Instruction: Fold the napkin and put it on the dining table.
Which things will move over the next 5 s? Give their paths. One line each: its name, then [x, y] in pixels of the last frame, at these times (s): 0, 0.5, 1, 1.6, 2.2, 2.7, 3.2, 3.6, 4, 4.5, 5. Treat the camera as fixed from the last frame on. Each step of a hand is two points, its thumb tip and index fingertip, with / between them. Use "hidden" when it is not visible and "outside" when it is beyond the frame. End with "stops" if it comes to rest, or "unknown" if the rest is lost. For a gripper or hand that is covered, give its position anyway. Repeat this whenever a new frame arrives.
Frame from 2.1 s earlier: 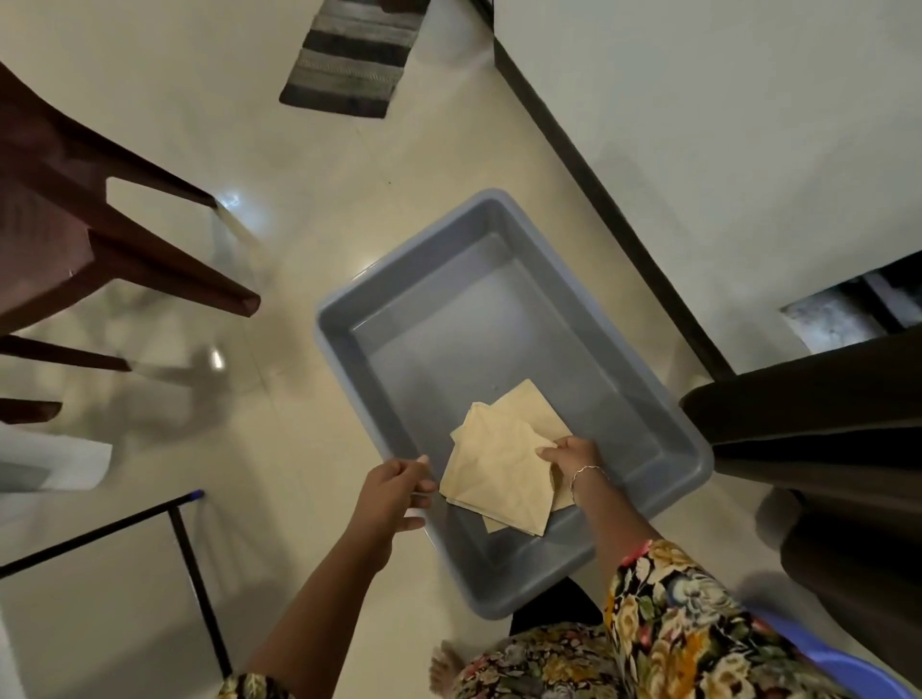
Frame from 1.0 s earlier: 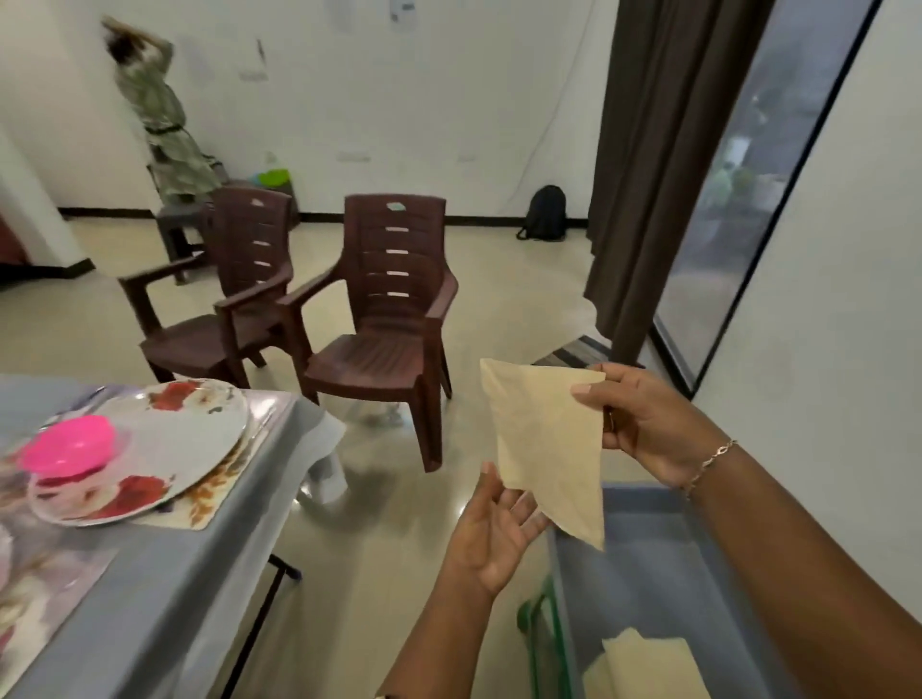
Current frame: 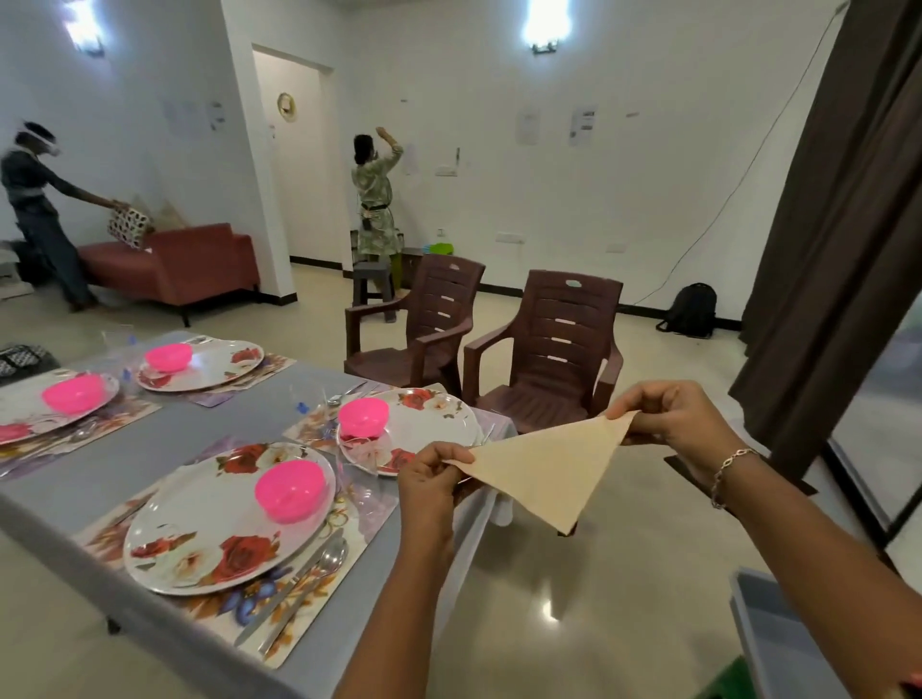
beige paper napkin: [550, 466] [544, 471] [552, 459] [517, 446] [405, 527] [372, 608] [369, 611] [367, 606] [370, 594] [362, 597] [362, 597]
left hand: [462, 466]/[475, 462] [460, 441]/[458, 437] [533, 417]/[534, 413] [475, 462]/[478, 461] [330, 561]/[335, 561] [302, 643]/[304, 642] [315, 608]/[295, 636] [387, 651]/[356, 633] [394, 625]/[355, 630] outside outside
right hand: [616, 417]/[609, 419] [562, 396]/[562, 399] [549, 381]/[534, 372] [500, 384]/[506, 387] [413, 462]/[413, 463] [388, 550]/[399, 541] [385, 540]/[388, 523] [361, 603]/[375, 581] [401, 606]/[413, 550] outside outside

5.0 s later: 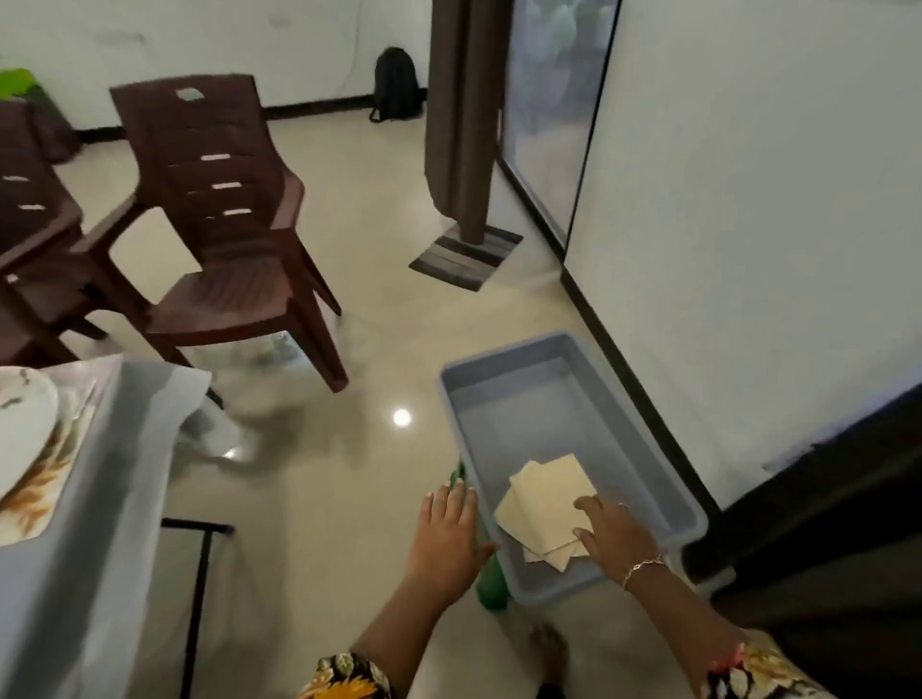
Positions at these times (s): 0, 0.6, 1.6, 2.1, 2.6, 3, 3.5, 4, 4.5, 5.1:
beige paper napkin: [555, 500] [555, 500] [554, 415] [368, 415] [209, 443] [176, 398] [163, 297] outside outside hidden
left hand: [508, 538]/[472, 490] [561, 493]/[520, 478] [515, 458]/[485, 452] [337, 448]/[347, 442] [109, 501]/[100, 493] [61, 439]/[47, 432] [52, 281]/[41, 266] outside unknown
right hand: [575, 530]/[573, 505] [622, 515]/[614, 519] [563, 397]/[568, 397] [375, 369]/[370, 363] [238, 400]/[235, 394] [207, 331]/[186, 336] [192, 237]/[188, 241] outside outside unknown

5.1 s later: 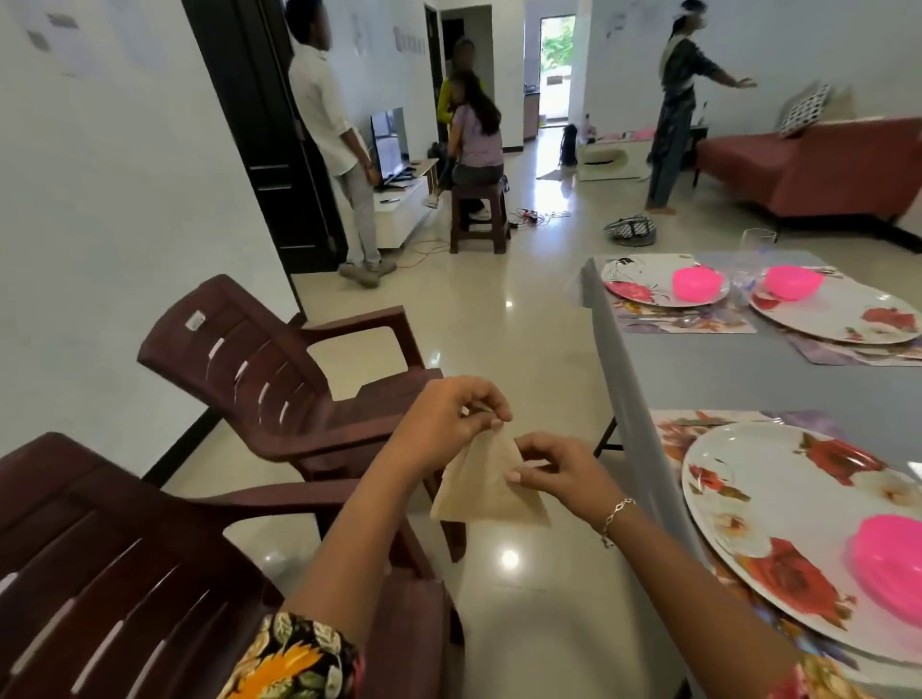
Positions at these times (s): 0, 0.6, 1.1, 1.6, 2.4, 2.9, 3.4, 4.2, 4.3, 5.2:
beige paper napkin: [487, 483] [541, 309] [569, 275] [649, 263] [710, 271] [702, 283] [705, 285] [698, 334] [695, 334] [707, 318]
left hand: [498, 417]/[511, 418] [537, 310]/[553, 321] [565, 276]/[572, 266] [650, 267]/[660, 262] [715, 271]/[718, 270] [710, 282]/[714, 277] [709, 292]/[707, 285] [668, 341]/[664, 335] [669, 343]/[665, 334] [684, 322]/[687, 322]
right hand: [505, 475]/[502, 462] [536, 323]/[530, 328] [594, 262]/[589, 269] [666, 267]/[669, 267] [735, 276]/[733, 273] [730, 290]/[734, 286] [738, 271]/[736, 267] [742, 335]/[750, 337] [727, 344]/[732, 341] [690, 333]/[712, 358]

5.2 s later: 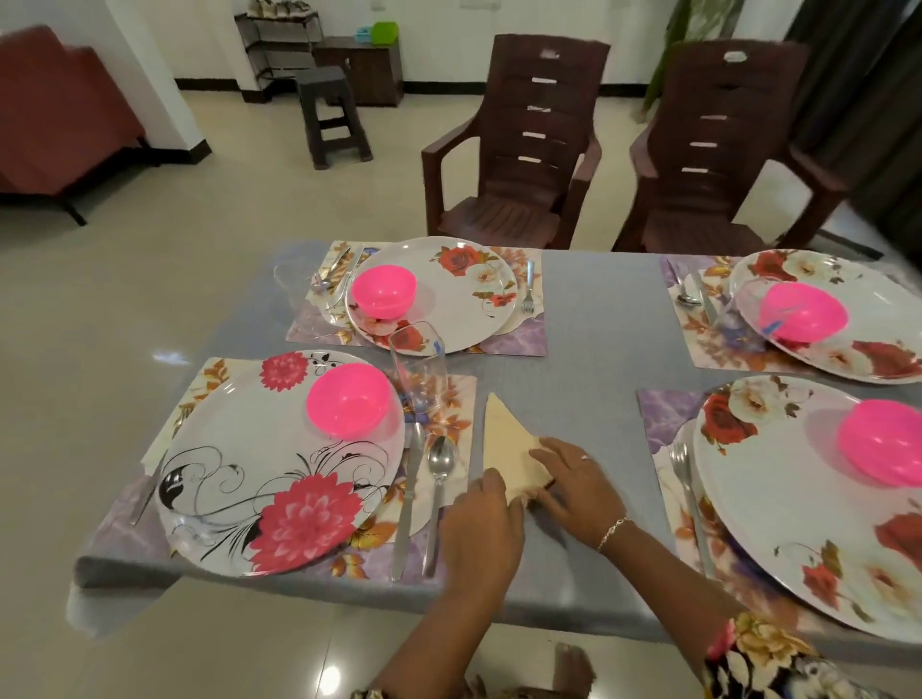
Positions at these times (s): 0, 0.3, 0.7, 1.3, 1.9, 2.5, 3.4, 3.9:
left hand: [517, 489]/[501, 477] [685, 584]/[667, 542] outside outside outside outside outside outside
right hand: [523, 482]/[532, 461] [681, 523]/[680, 502] outside outside outside outside outside outside

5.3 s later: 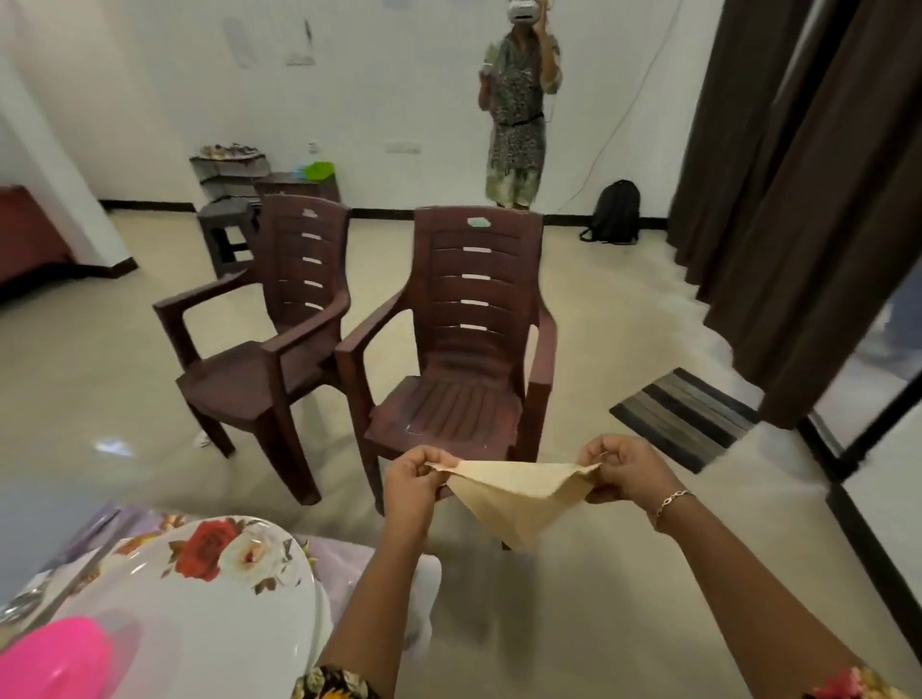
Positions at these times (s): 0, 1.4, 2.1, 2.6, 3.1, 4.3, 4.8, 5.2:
beige paper napkin: [516, 494] [204, 378] outside outside outside outside outside outside
left hand: [446, 478]/[455, 471] [142, 370]/[144, 355] outside outside outside outside [158, 577]/[147, 599] [569, 606]/[569, 613]
right hand: [591, 474]/[580, 472] [215, 363]/[212, 367] outside outside outside [56, 533]/[7, 544] [113, 541]/[108, 580] [471, 596]/[489, 609]

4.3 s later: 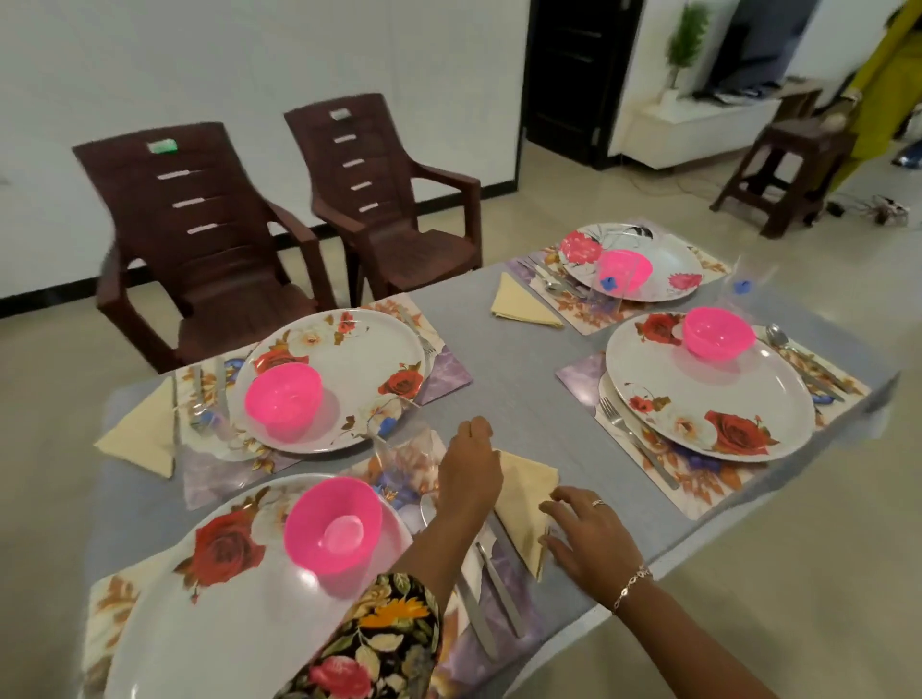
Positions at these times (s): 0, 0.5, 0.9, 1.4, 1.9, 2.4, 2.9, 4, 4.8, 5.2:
left hand: [488, 447]/[488, 427] [169, 654]/[174, 632] outside outside outside outside outside outside outside outside
right hand: [542, 562]/[543, 523] [286, 626]/[276, 602] outside outside outside outside outside unknown

